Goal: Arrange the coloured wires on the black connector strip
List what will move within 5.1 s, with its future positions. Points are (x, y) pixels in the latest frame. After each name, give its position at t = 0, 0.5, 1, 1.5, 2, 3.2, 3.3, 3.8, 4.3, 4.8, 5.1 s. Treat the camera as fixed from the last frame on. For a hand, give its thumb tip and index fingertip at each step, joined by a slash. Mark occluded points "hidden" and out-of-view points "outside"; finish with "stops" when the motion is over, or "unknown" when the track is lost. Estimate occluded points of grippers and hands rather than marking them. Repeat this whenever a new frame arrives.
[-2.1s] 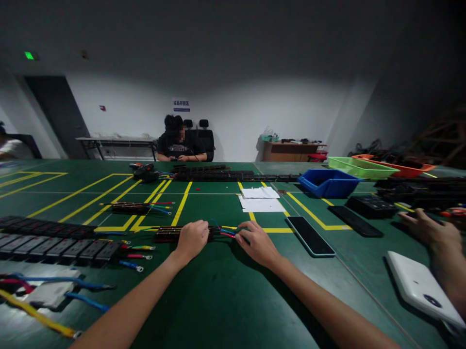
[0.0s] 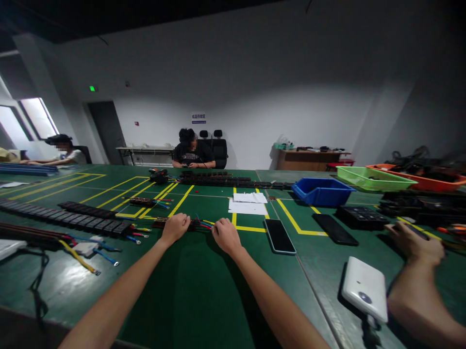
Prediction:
left hand: (189, 217)/(185, 226) (190, 218)/(187, 226) (191, 219)/(187, 227) (192, 221)/(190, 223) (195, 225)/(197, 220) stops

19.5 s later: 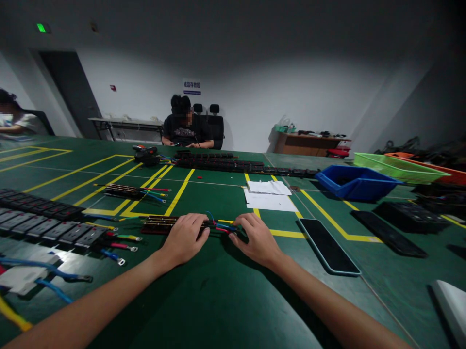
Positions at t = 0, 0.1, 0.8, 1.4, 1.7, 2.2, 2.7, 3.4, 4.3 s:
right hand: (233, 234)/(233, 227) (233, 232)/(233, 220) (236, 229)/(233, 228) (236, 229)/(234, 227) (235, 229)/(232, 226) (234, 227)/(232, 230) (234, 230)/(232, 230) (240, 226)/(236, 225) (229, 234)/(240, 236)

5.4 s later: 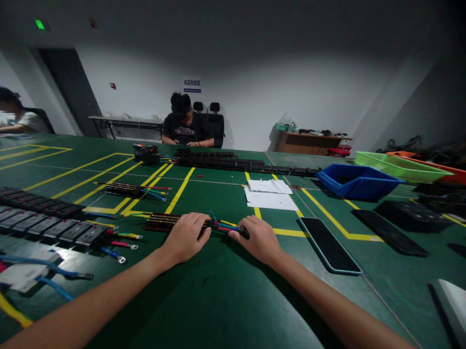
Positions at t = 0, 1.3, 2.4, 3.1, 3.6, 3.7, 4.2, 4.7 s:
black connector strip with coloured wires: (185, 225) (185, 225) (185, 225) (185, 224) (182, 231) (181, 234) (179, 243) (179, 243)
left hand: (209, 229)/(212, 221) (209, 229)/(211, 222) (210, 229)/(211, 221) (210, 229)/(211, 222) (210, 236)/(212, 228) (211, 240)/(212, 232) (217, 247)/(214, 243) (213, 247)/(212, 236)
right hand: (230, 232)/(241, 234) (231, 230)/(241, 234) (233, 232)/(238, 227) (233, 230)/(237, 231) (233, 234)/(236, 237) (234, 239)/(236, 241) (235, 244)/(237, 249) (234, 242)/(234, 245)

